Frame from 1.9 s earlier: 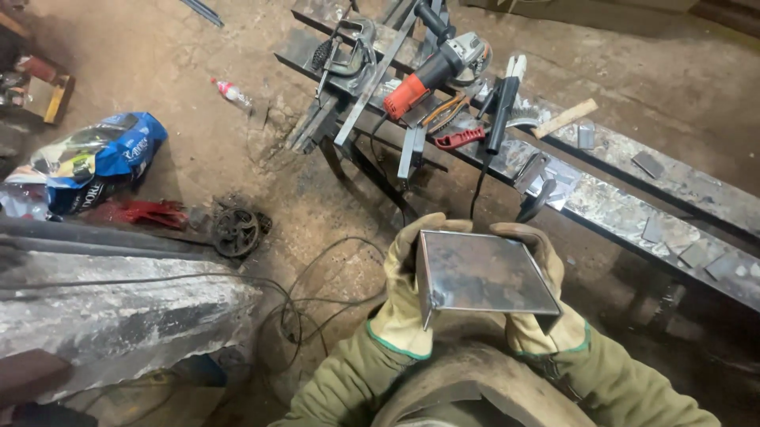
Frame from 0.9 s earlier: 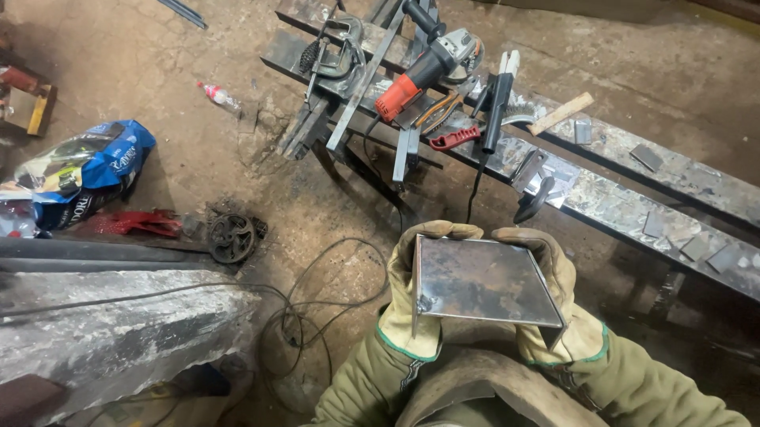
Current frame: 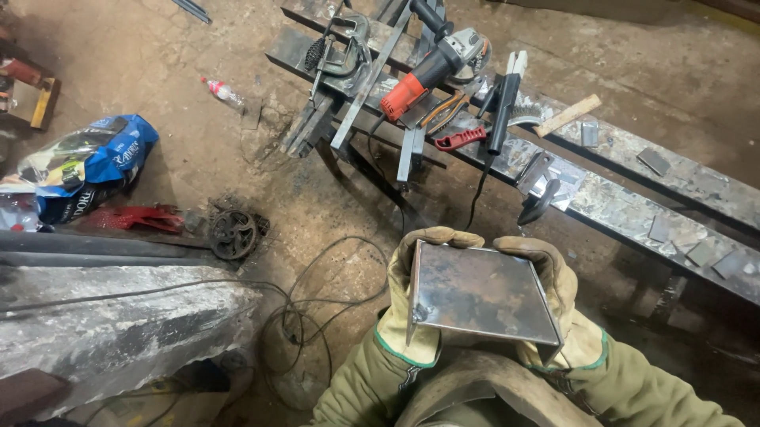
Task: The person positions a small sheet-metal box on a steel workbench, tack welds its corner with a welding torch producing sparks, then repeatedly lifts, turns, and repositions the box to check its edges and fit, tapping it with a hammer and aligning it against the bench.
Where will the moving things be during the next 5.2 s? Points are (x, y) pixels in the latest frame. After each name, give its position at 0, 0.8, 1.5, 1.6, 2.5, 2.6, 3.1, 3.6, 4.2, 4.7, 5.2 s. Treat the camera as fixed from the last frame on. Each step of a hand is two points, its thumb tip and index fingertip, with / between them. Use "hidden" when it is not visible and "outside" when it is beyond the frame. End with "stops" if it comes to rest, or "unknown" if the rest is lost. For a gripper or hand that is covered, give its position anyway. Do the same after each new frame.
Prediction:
small sheet-metal box: (481, 294) (417, 287) (426, 275) (431, 267) (452, 228) (444, 233) (447, 244) (457, 267) (452, 274) stops
left hand: (421, 251)/(447, 238) (405, 244)/(429, 231) (404, 265)/(435, 228) (402, 242)/(441, 226) (435, 273)/(407, 228) (424, 287)/(410, 234) (421, 288)/(424, 261) (443, 325)/(440, 275) (442, 327)/(439, 278) (447, 335)/(443, 280) (452, 326)/(444, 277)
right hand: (519, 302)/(512, 247) (466, 328)/(476, 264) (470, 321)/(479, 260) (472, 310)/(478, 248) (508, 269)/(516, 247) (497, 279)/(513, 247) (491, 278)/(476, 253) (481, 275)/(468, 259) (478, 288)/(469, 270) (465, 308)/(470, 272) (459, 305)/(469, 268)

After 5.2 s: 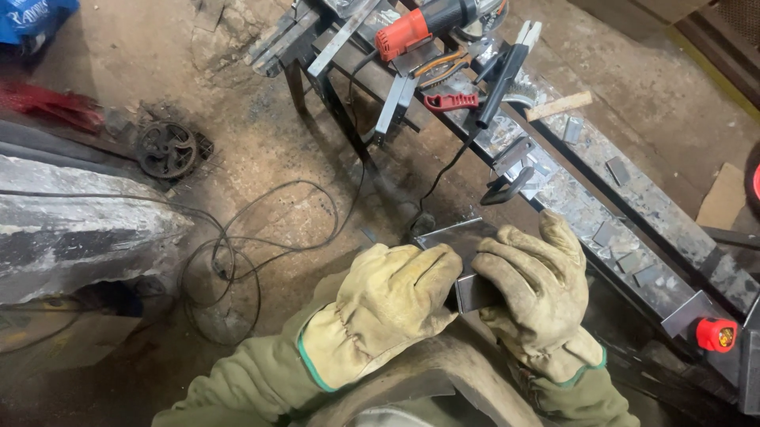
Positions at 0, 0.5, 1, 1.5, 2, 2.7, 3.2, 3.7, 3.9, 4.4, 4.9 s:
small sheet-metal box: (463, 261) (467, 257) (468, 254) (491, 253) (591, 262) (586, 218) (573, 217) (575, 215) (573, 217) stops
left hand: (447, 310)/(455, 261) (447, 309)/(455, 248) (446, 306)/(456, 245) (476, 281)/(487, 241) (566, 278)/(593, 238) (554, 233)/(572, 200) (536, 232)/(558, 202) (532, 234)/(558, 201) (531, 234)/(557, 202) (536, 231)/(557, 202) (539, 231)/(560, 201)
right hand: (462, 291)/(480, 255) (475, 288)/(484, 259) (467, 296)/(486, 253) (488, 282)/(506, 248) (573, 288)/(598, 250) (582, 228)/(613, 200) (574, 232)/(605, 194) (579, 221)/(607, 190) (575, 224)/(604, 194) (566, 227)/(600, 198) (565, 226)/(598, 200)

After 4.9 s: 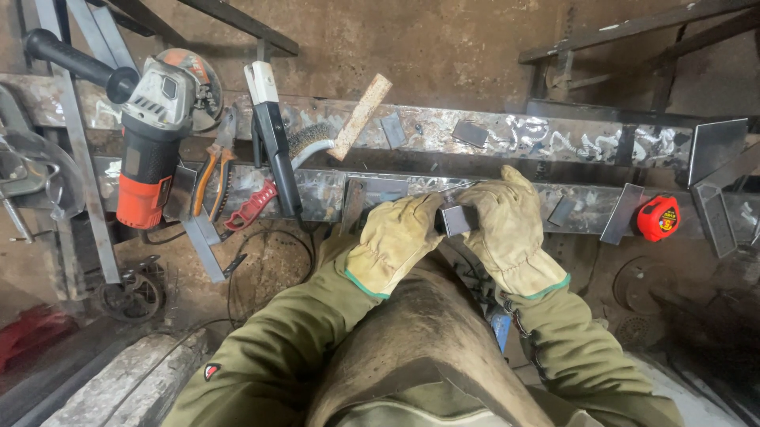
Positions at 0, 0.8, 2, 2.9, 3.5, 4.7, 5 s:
small sheet-metal box: (457, 216) (457, 214) (456, 214) (458, 211) (452, 210) (449, 222) (441, 244)
left hand: (439, 237)/(440, 196) (438, 235)/(439, 195) (438, 235)/(439, 194) (354, 233)/(343, 225) (355, 247)/(347, 214) (397, 267)/(416, 212) (377, 294)/(397, 244)
right hand: (455, 224)/(465, 197) (463, 227)/(462, 195) (464, 227)/(463, 195) (459, 236)/(462, 197) (469, 238)/(467, 192) (475, 249)/(493, 211) (481, 235)/(511, 182)

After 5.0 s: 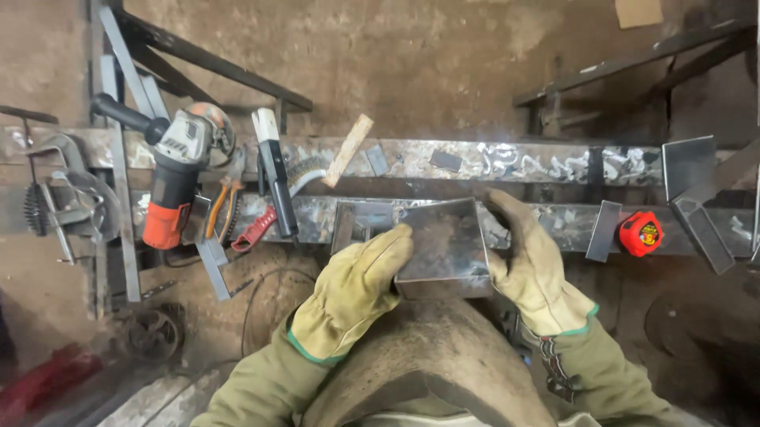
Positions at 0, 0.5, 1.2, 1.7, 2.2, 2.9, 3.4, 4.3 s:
small sheet-metal box: (444, 247) (409, 247) (395, 246) (405, 257) (405, 258) (415, 249) (428, 236) (423, 240)
left hand: (390, 294)/(403, 241) (352, 269)/(387, 216) (370, 238)/(373, 204) (351, 233)/(375, 217) (354, 233)/(376, 218) (393, 259)/(385, 221) (407, 272)/(399, 241) (383, 251)/(379, 221)
right hand: (479, 238)/(503, 194) (449, 270)/(445, 202) (435, 295)/(444, 230) (459, 259)/(464, 242) (458, 258)/(463, 243) (452, 250)/(466, 223) (462, 248)/(466, 211) (489, 271)/(471, 250)

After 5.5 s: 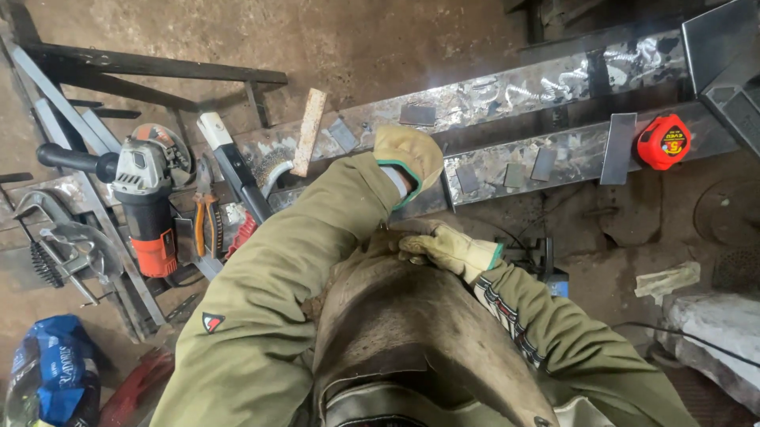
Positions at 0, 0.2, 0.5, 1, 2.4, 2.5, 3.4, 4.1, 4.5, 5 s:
small sheet-metal box: (427, 196) (427, 199) (431, 196) (434, 189) (432, 186) (432, 186) (431, 193) (433, 225) (429, 207) (428, 207)
left hand: (417, 165)/(417, 173) (419, 167)/(417, 172) (417, 169)/(418, 172) (410, 167)/(410, 169) (403, 171)/(401, 177) (402, 171)/(400, 177) (404, 178)/(402, 179) (399, 244)/(403, 190) (396, 230)/(399, 187) (391, 230)/(397, 185)
right hand: (406, 241)/(390, 230) (409, 235)/(399, 232) (423, 212)/(414, 211) (426, 200)/(417, 201) (448, 190)/(434, 184) (446, 189)/(434, 185) (440, 204)/(432, 207) (451, 244)/(426, 215) (431, 215)/(431, 187) (445, 248)/(458, 173)

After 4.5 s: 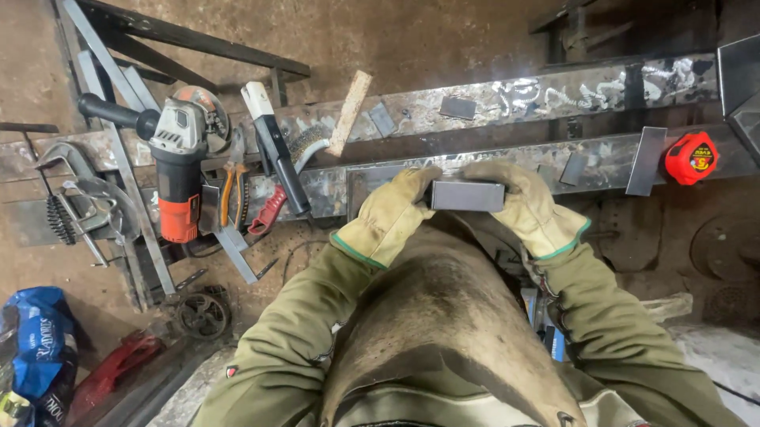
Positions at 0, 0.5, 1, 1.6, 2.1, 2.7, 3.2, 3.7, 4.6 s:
small sheet-metal box: (467, 195) (464, 195) (458, 197) (459, 191) (459, 194) (467, 188) (481, 192) (488, 182) (497, 180)
left hand: (430, 214)/(437, 172) (424, 215)/(434, 170) (427, 215)/(436, 172) (437, 215)/(437, 171) (432, 218)/(436, 174) (442, 212)/(441, 167) (442, 213)/(447, 176) (436, 201)/(444, 166) (438, 202)/(451, 160)
right hand: (470, 202)/(470, 175) (481, 235)/(498, 163) (450, 230)/(463, 166) (450, 215)/(458, 171) (453, 215)/(459, 171) (439, 221)/(509, 158) (435, 204)/(532, 177) (436, 202)/(542, 179) (444, 196)/(550, 179)

